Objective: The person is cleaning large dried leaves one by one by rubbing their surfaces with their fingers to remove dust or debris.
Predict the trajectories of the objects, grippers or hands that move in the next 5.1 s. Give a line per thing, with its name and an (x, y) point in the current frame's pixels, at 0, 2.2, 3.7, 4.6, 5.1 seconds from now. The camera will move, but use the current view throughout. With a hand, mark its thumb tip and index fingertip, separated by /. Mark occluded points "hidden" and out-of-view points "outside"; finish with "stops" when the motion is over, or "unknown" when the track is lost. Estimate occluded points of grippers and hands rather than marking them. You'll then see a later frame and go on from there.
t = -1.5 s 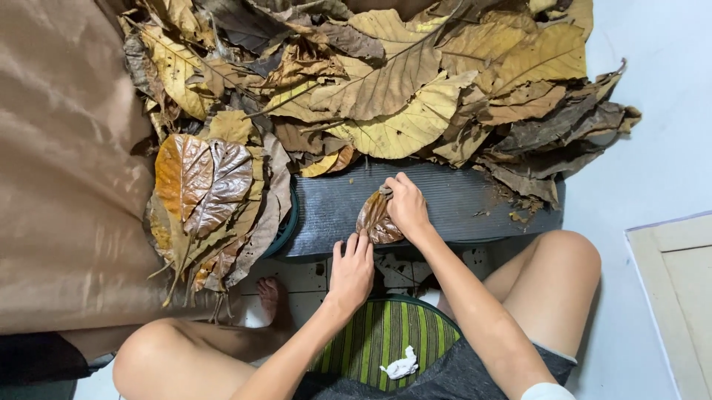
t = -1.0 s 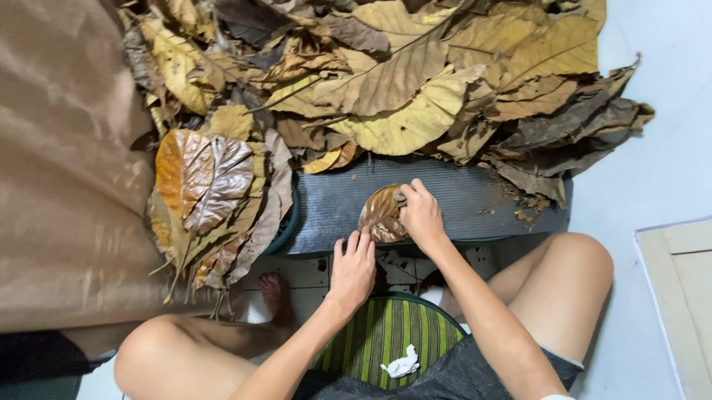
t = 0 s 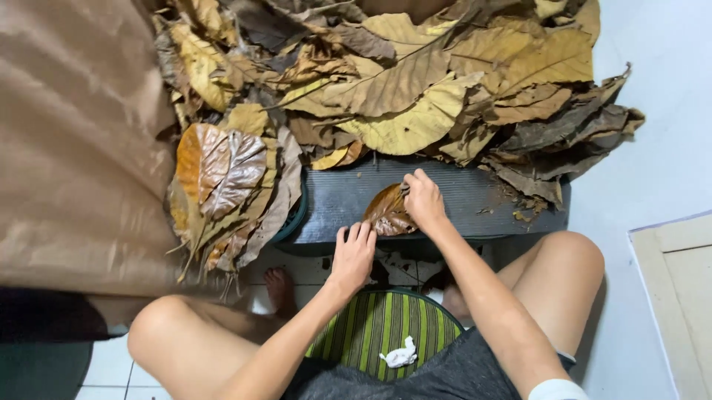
small glossy orange-brown leaf: (389, 211) (203, 163) stops
small grey-brown wiping rag: (405, 188) (412, 191) (414, 201) (415, 196) (424, 196)
left hand: (371, 247)/(372, 234) (684, 347)/(614, 340) (518, 104)/(526, 103) outside unknown
right hand: (412, 196)/(406, 189) (423, 198)/(418, 192) (426, 197)/(416, 190) (427, 201)/(418, 195) (438, 201)/(427, 197)

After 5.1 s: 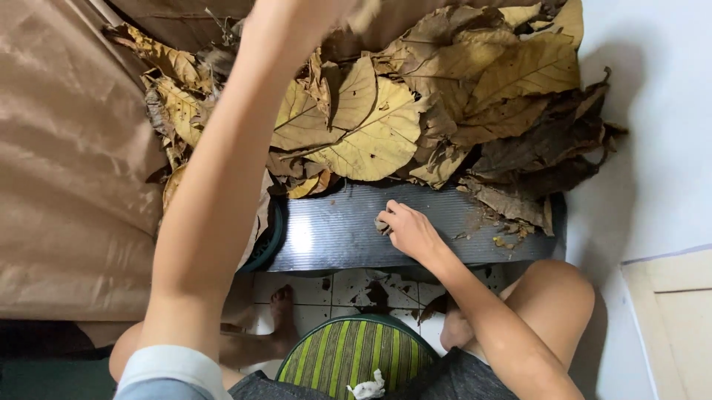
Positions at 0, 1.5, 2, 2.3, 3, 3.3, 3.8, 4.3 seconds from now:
small grey-brown wiping rag: (383, 224) (445, 229) (374, 247) (362, 239) (319, 242) (310, 251) (323, 267) (314, 265)
right hand: (398, 229)/(385, 226) (454, 233)/(442, 220) (391, 254)/(371, 242) (376, 246)/(363, 240) (336, 248)/(316, 239) (325, 261)/(309, 251) (339, 271)/(323, 266) (329, 273)/(316, 269)

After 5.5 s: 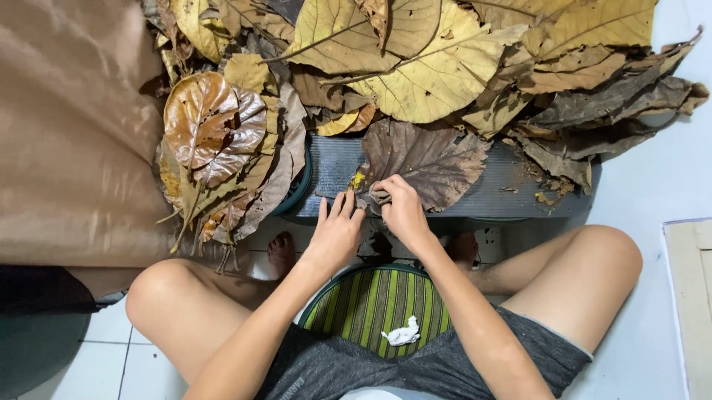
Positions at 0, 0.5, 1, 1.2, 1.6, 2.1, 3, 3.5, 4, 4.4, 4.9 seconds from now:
small grey-brown wiping rag: (377, 198) (377, 197) (385, 205) (395, 199) (394, 200) (393, 204) (392, 201) (388, 201) (374, 193) (422, 183) (392, 192)
left hand: (360, 231)/(361, 211) (362, 215)/(363, 202) (362, 215)/(367, 196) (363, 213)/(365, 203) outside outside (392, 216)/(399, 202) (360, 213)/(370, 198) (365, 216)/(366, 203) (372, 223)/(368, 202) (372, 222)/(375, 207)
right hand: (389, 200)/(374, 192) (393, 202)/(377, 196) (402, 214)/(387, 206) (410, 210)/(396, 201) (411, 210)/(395, 199) (407, 208)/(396, 206) (406, 209)/(395, 203) (402, 216)/(389, 207) (393, 203)/(378, 188) (437, 194)/(422, 184) (406, 200)/(390, 192)

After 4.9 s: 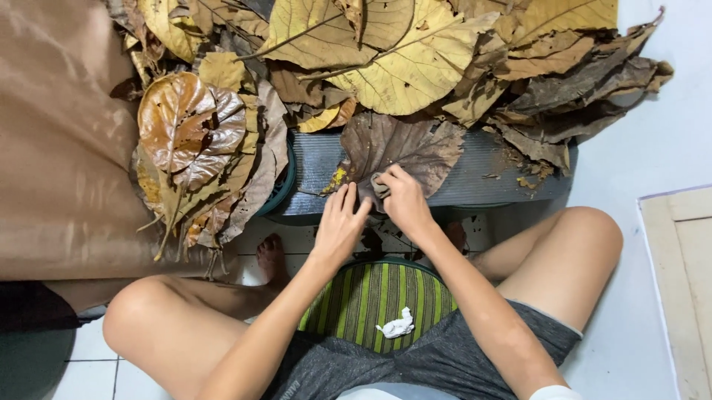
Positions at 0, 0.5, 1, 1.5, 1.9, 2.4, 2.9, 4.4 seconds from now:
small grey-brown wiping rag: (379, 186) (414, 171) (393, 177) (418, 164) (415, 169) (405, 170) (451, 149) (430, 160)
right hand: (394, 192)/(378, 185) (427, 183)/(413, 174) (407, 188)/(393, 183) (430, 179)/(417, 171) (425, 181)/(414, 173) (416, 184)/(405, 174) (460, 161)/(450, 154) (442, 174)/(429, 165)

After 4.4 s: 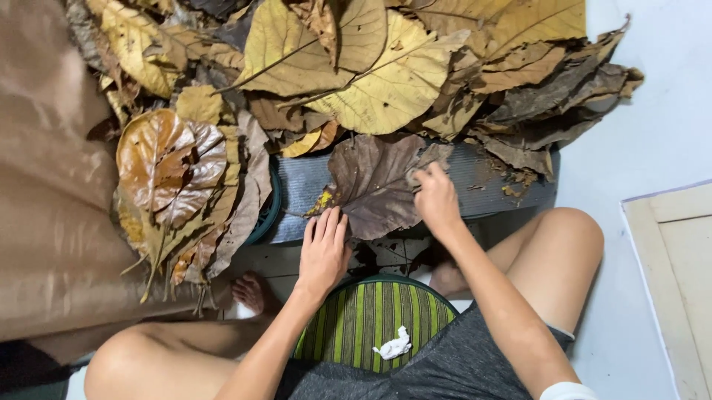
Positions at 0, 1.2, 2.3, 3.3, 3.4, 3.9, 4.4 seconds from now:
small grey-brown wiping rag: (414, 178) (437, 168) (324, 187) (332, 194) (340, 198) (335, 203) (311, 170)
left hand: (346, 245)/(345, 217) (352, 249)/(355, 237) (335, 240)/(324, 219) (327, 237)/(324, 226) (325, 236)/(323, 226) (330, 237)/(332, 219) (330, 237)/(330, 222)
right hand: (426, 190)/(413, 183) (447, 182)/(438, 170) (338, 190)/(327, 188) (350, 200)/(333, 193) (357, 202)/(339, 196) (352, 205)/(335, 202) (323, 170)/(312, 170)

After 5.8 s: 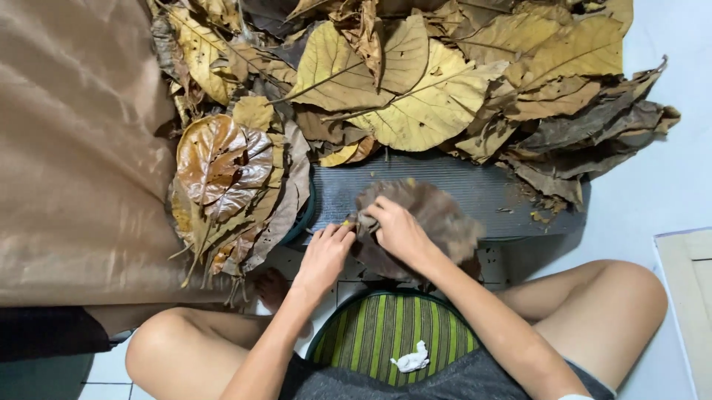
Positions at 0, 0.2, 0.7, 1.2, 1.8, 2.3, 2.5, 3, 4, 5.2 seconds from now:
small grey-brown wiping rag: (366, 221) (369, 221) (376, 184) (393, 188) (375, 223) (401, 178) (384, 208) (408, 182) (411, 177) (389, 223)
large brown dried leaf: (417, 227) (422, 228) (415, 225) (416, 224) (418, 218) (415, 220) (417, 216) (415, 218) (413, 214) (417, 210)
left hand: (345, 244)/(349, 241) (351, 242)/(351, 239) (352, 242)/(350, 238) (355, 239)/(353, 237) stops
right hand: (383, 224)/(369, 217) (386, 226)/(373, 219) (389, 197)/(377, 187) (405, 195)/(396, 190) (392, 231)/(380, 224) (412, 187)/(404, 181) (396, 219)/(387, 213) (419, 194)/(410, 188) (422, 187)/(415, 179) (404, 229)/(393, 223)

